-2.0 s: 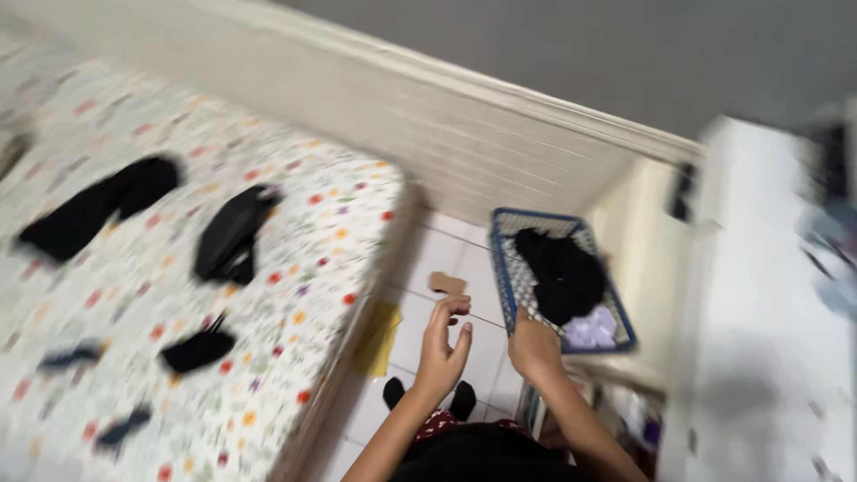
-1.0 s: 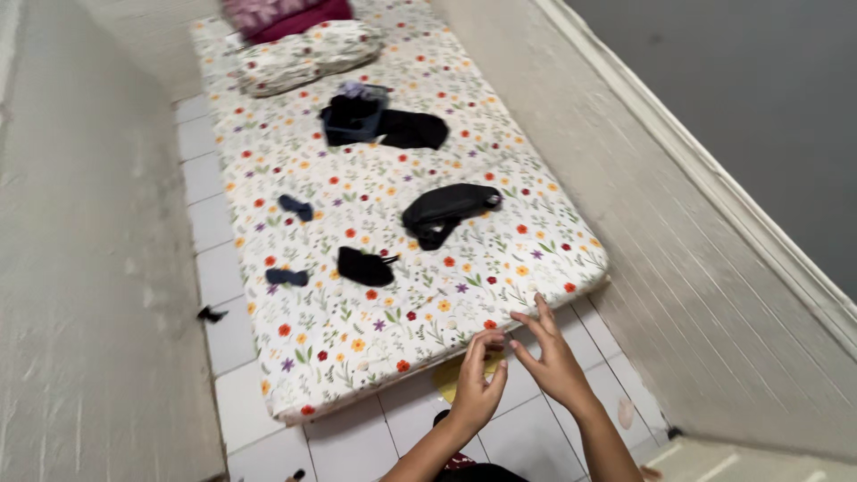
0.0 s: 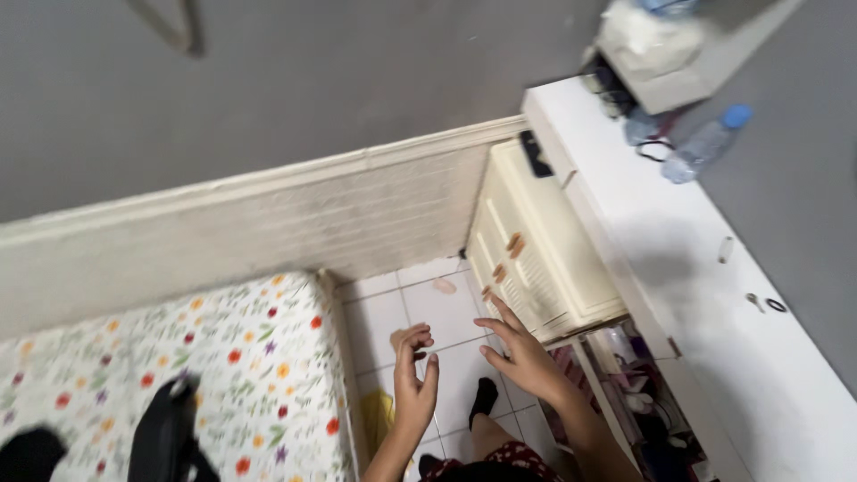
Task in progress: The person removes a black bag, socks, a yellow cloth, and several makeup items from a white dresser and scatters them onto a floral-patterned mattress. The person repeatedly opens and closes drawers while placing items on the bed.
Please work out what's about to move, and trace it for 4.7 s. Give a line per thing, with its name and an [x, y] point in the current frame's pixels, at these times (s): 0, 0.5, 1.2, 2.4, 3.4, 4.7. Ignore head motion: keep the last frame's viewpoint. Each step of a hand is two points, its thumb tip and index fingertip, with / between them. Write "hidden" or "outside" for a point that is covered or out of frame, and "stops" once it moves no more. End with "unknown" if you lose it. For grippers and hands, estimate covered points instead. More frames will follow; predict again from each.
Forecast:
black notebook with hearts: [536, 153] [536, 153] [536, 153] [532, 222] [272, 315] [242, 365]
left hand: [433, 356]/[429, 335] [518, 294]/[520, 273] [517, 203]/[517, 195] [496, 220]/[496, 218] [268, 430]/[270, 416] [520, 385]/[521, 377]
right hand: [481, 351]/[476, 323] [553, 312]/[552, 286] [545, 227]/[545, 223] [534, 260]/[527, 259] [314, 332]/[332, 321] [617, 434]/[616, 426]

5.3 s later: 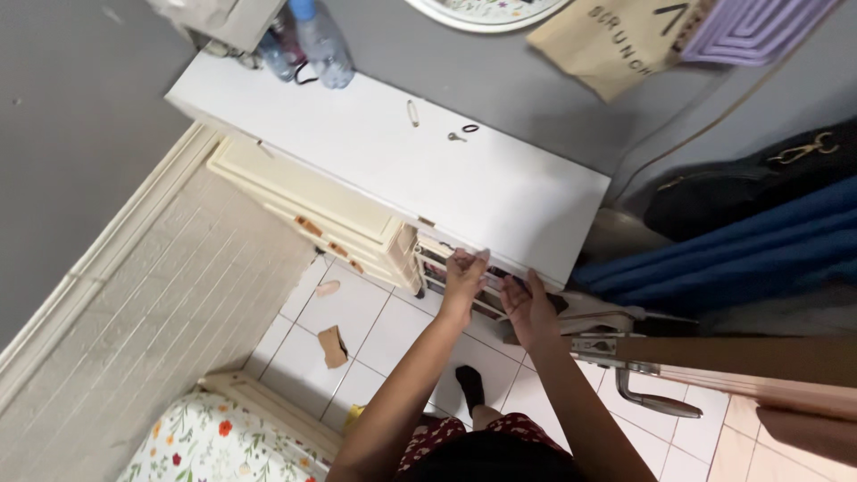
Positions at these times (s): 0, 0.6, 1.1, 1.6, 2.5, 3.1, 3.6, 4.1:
white-fronted wooden drawer: [493, 258] [487, 276] [482, 293] [479, 292] [506, 269] stops
gold tube: hidden [476, 271] [476, 271] [476, 271] [362, 319] outside hidden hidden
left hand: [483, 258]/[468, 253] [476, 271]/[446, 264] [458, 307]/[432, 295] [448, 310]/[424, 296] [395, 342]/[381, 331] [348, 438]/[343, 429] [369, 389]/[365, 378] [451, 327]/[445, 315]
right hand: [533, 275]/[523, 277] [525, 295]/[514, 296] [509, 336]/[502, 336] [467, 349]/[462, 346] [454, 300]/[447, 274] outside [325, 445]/[312, 432] [507, 310]/[507, 296]

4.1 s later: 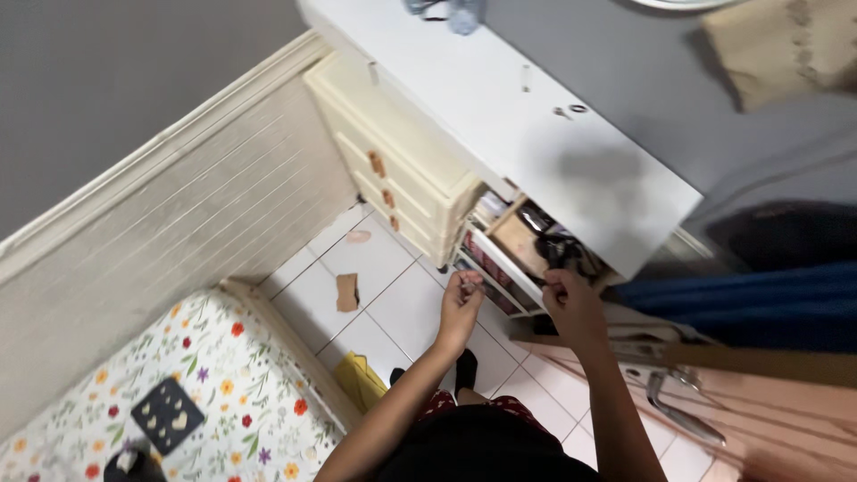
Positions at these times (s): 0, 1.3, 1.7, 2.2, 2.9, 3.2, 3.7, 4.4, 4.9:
slim black gadget with green light: [557, 249] [557, 249] [556, 244] [554, 239] [422, 288] [324, 369] outside stops
left hand: [482, 289]/[480, 277] [451, 302]/[446, 291] [425, 307]/[419, 296] [488, 288]/[486, 277] [410, 314]/[408, 305] [323, 398]/[332, 384] [310, 389]/[316, 374] [449, 279]/[451, 270] [541, 311]/[550, 293]
right hand: [545, 288]/[547, 275] [454, 273]/[451, 255] [555, 263]/[553, 248] [559, 242]/[553, 230] [417, 269]/[410, 276] [295, 376]/[287, 367] [297, 391]/[290, 396] [516, 312]/[511, 306] [577, 309]/[584, 291]

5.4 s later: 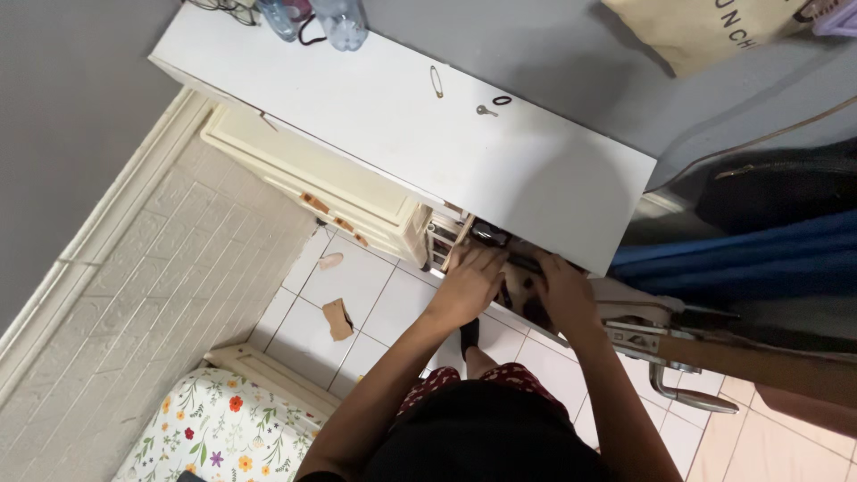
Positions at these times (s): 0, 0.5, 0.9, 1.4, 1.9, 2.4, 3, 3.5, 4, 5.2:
white-fronted wooden drawer: [516, 274] [516, 274] [516, 274] [516, 274] [516, 274] [516, 274] [516, 274] [516, 274] [511, 222] [555, 243]
small shiny dark bottle: [489, 233] [484, 240] [479, 263] [389, 282] [297, 473] outside outside hidden hidden hidden
white-fronted wooden drawer: [351, 161] [351, 161] [351, 161] [351, 161] [351, 161] [351, 161] [351, 161] [351, 161] [351, 161] [361, 139]
left hand: [501, 279]/[504, 257] [476, 258]/[478, 245] [470, 263]/[468, 248] [383, 293]/[375, 278] outside outside [287, 444]/[285, 439] [375, 304]/[377, 294] [431, 230]/[430, 220] [415, 171]/[384, 174]
right hand: [535, 281]/[537, 258] [486, 267]/[496, 241] [472, 290]/[486, 257] [430, 296]/[429, 243] [349, 420]/[333, 392] outside [329, 343]/[323, 343] [420, 272]/[413, 268] [468, 263]/[463, 253] [439, 215]/[430, 215]

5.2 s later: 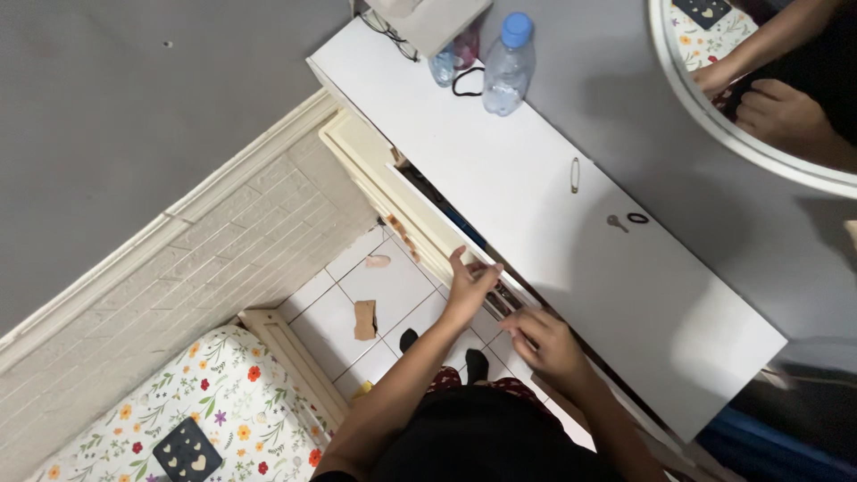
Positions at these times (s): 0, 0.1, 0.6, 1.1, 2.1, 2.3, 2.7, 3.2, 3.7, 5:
white-fronted wooden drawer: [462, 232] [460, 231] [445, 228] [426, 247] [411, 242] stops
cream wide-tooth comb: hidden hidden hidden [423, 237] [415, 234] [369, 322] [364, 401] [406, 405] stops
slim pale pink comb: hidden hidden hidden hidden [387, 298] [338, 357] [294, 428] [364, 365] stops
blue cosmetic tube: [459, 222] [459, 222] [459, 222] [459, 222] [459, 222] [459, 222] [459, 222] [459, 222] [459, 222] [315, 313]
left hand: [497, 265]/[462, 248] [496, 264]/[461, 246] [479, 268]/[447, 245] [440, 305]/[415, 276] [358, 356]/[337, 342] [307, 402]/[292, 398] [281, 439]/[270, 437] [299, 389]/[287, 379] [367, 301]/[355, 282] [281, 400]/[271, 391]
right hand: [510, 329]/[502, 326] [511, 318]/[501, 313] [508, 303]/[504, 298] [451, 284]/[455, 270] [398, 292]/[397, 280] [342, 361]/[340, 348] [328, 356]/[320, 340] [395, 274]/[392, 259] [425, 275]/[421, 260] [287, 357]/[275, 339]

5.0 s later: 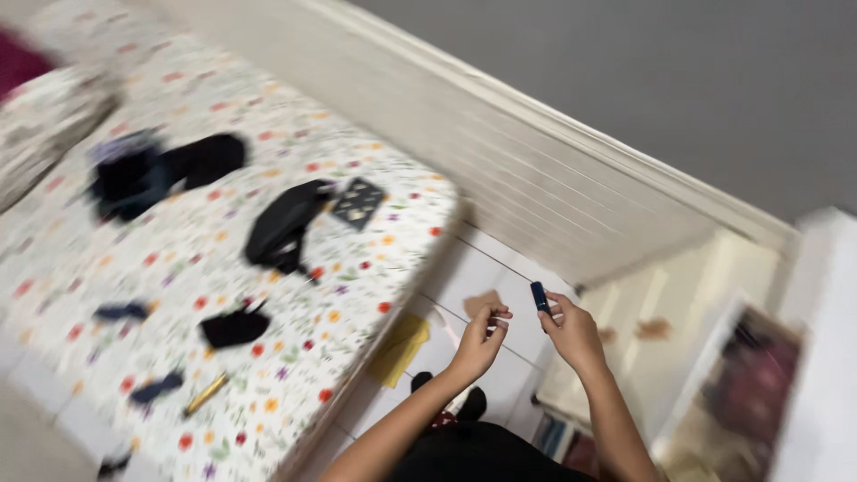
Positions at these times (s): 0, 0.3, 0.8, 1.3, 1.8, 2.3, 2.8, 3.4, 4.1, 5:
blue cosmetic tube: [540, 297] [443, 281] [226, 244] [211, 269] stops
small pale yellow box: [676, 476] [676, 476] [676, 476] [676, 476] [676, 476] [676, 476] [691, 475] [556, 431] hidden hidden
small clear tube: hidden hidden hidden hidden hidden hidden hidden [704, 436] [684, 433] [607, 278]
left hand: [504, 324]/[506, 310] [406, 315]/[402, 303] [358, 326]/[352, 314] [442, 306]/[442, 296] [583, 362]/[591, 351] [658, 433]/[671, 426] [654, 435]/[669, 428] [604, 357]/[614, 343] [629, 382]/[643, 371] [560, 324]/[566, 312]
right hand: [540, 313]/[546, 293] [436, 292]/[435, 278] [367, 300]/[351, 280] [514, 300]/[510, 286] [649, 404]/[652, 388] outside [681, 474]/[704, 466] [594, 425]/[601, 401] [674, 431]/[677, 422] [671, 332]/[681, 308]

